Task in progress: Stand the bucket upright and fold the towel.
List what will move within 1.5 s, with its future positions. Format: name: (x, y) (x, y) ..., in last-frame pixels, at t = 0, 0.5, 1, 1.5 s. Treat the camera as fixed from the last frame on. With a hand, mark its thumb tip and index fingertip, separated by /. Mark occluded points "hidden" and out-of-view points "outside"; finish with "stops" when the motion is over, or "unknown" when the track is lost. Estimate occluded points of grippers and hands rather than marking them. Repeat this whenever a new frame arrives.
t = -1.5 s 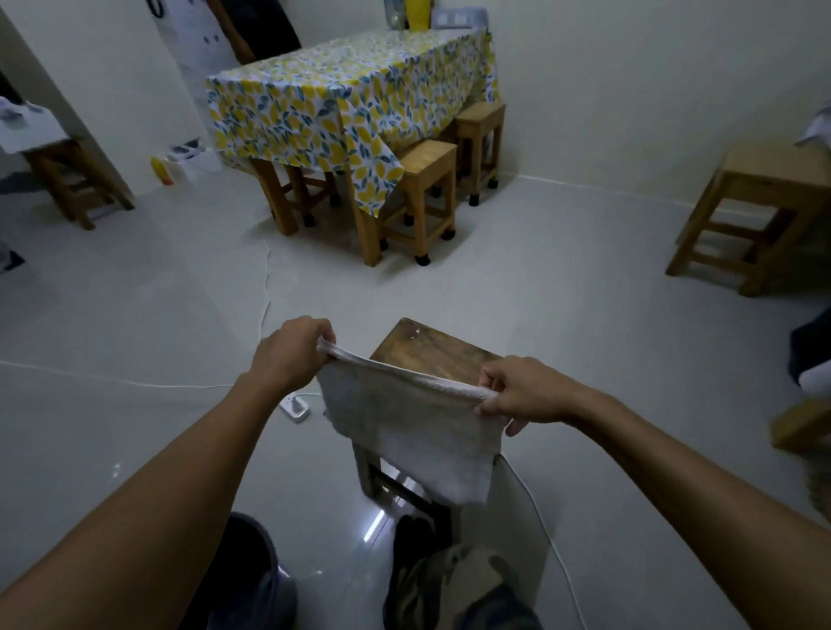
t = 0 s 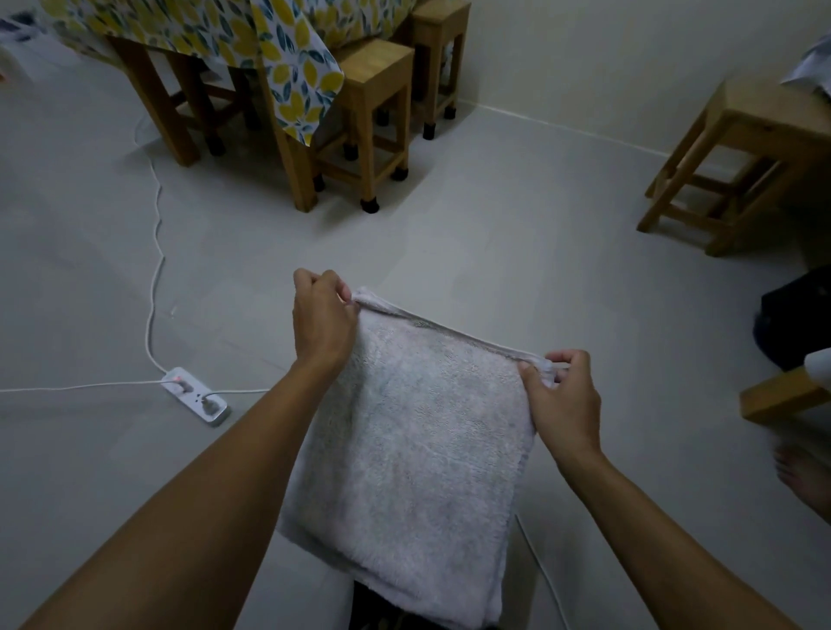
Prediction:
left hand: (350, 300)/(350, 297) (395, 324)/(370, 294) (399, 398)/(384, 359) (391, 420)/(378, 377)
right hand: (524, 358)/(551, 359) (516, 364)/(519, 372) (419, 413)/(435, 374) (412, 423)/(429, 377)

